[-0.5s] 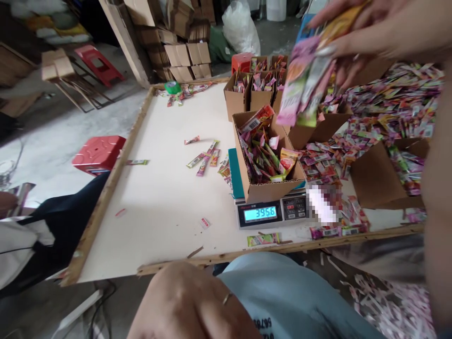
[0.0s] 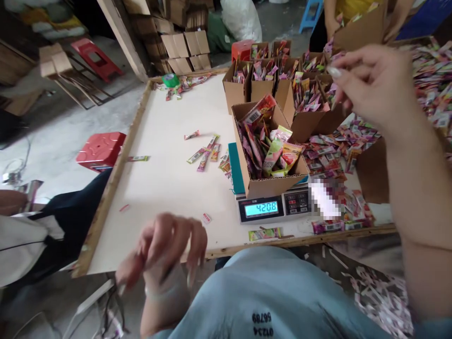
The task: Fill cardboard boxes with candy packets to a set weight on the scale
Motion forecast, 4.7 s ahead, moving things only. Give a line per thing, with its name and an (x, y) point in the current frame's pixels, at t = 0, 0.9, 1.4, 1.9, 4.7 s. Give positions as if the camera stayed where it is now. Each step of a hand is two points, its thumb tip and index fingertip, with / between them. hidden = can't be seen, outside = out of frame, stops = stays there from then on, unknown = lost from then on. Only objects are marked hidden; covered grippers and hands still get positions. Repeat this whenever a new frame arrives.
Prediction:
red candy packet: (260, 109) (260, 109) (263, 99) (167, 85) hidden
left hand: (118, 313)/(150, 262) (197, 147)/(188, 158) (269, 109)/(266, 101) (139, 25)/(133, 27) (185, 190)/(160, 183)
right hand: (325, 72)/(324, 73) (300, 160)/(299, 154) (308, 134)/(298, 135) (318, 159)/(326, 156) (339, 192)/(340, 188)

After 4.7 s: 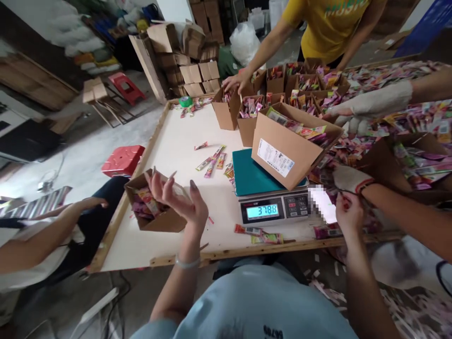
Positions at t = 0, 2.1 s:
cardboard box of candy packets: (292, 146) (282, 152)
left hand: (194, 185)/(175, 176) (270, 159)/(257, 141)

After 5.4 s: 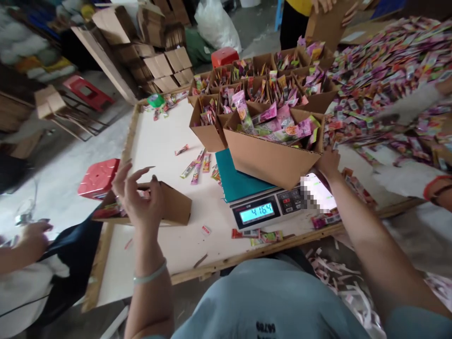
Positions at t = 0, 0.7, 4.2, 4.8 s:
right hand: (309, 155)/(316, 149) (327, 135)/(332, 125) (252, 227)/(239, 202) (295, 126)/(291, 106)

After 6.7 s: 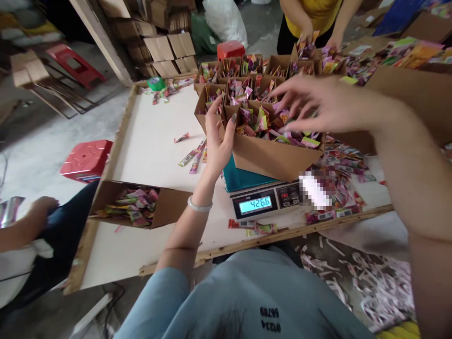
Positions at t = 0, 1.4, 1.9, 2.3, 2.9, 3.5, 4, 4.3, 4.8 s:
cardboard box of candy packets: (277, 146) (277, 146) (277, 146) (277, 146) (277, 146) (277, 146) (131, 186) (128, 198) (136, 190)
bunch of green and pink candy packets: hidden hidden hidden (274, 107) (356, 26) hidden hidden hidden hidden
left hand: (231, 127)/(222, 100) (223, 127)/(214, 101) (223, 127)/(215, 103) (226, 128)/(219, 105) (220, 127)/(214, 104) (222, 151)/(217, 144) unknown
right hand: (284, 128)/(270, 104) (351, 68)/(364, 66) (272, 141)/(259, 126) (283, 114)/(278, 111) (364, 27)/(367, 6) (306, 115)/(309, 94) (166, 166)/(157, 165) (137, 186)/(138, 178) (303, 117)/(302, 94)

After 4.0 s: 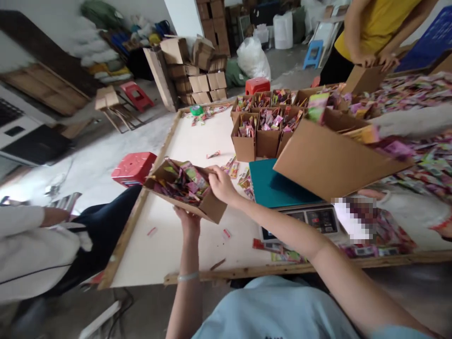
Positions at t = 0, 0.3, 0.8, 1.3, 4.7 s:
cardboard box of candy packets: (185, 190) (174, 200) (189, 194) (189, 194) hidden
right hand: (209, 176)/(202, 174) (184, 191)/(184, 184) (349, 141)/(347, 122) (321, 151)/(318, 134) (407, 178)/(402, 178)

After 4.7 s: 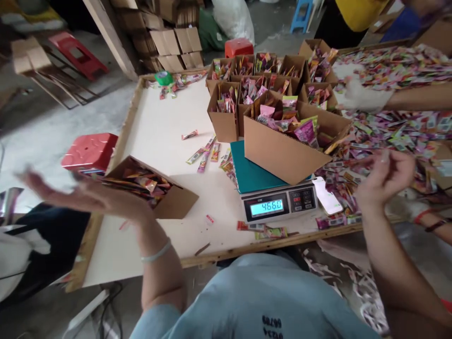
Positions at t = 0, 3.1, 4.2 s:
left hand: (72, 175)/(34, 161) (203, 188)/(207, 184) (226, 123)/(223, 121)
right hand: (387, 158)/(379, 158) (213, 169)/(190, 153) unknown

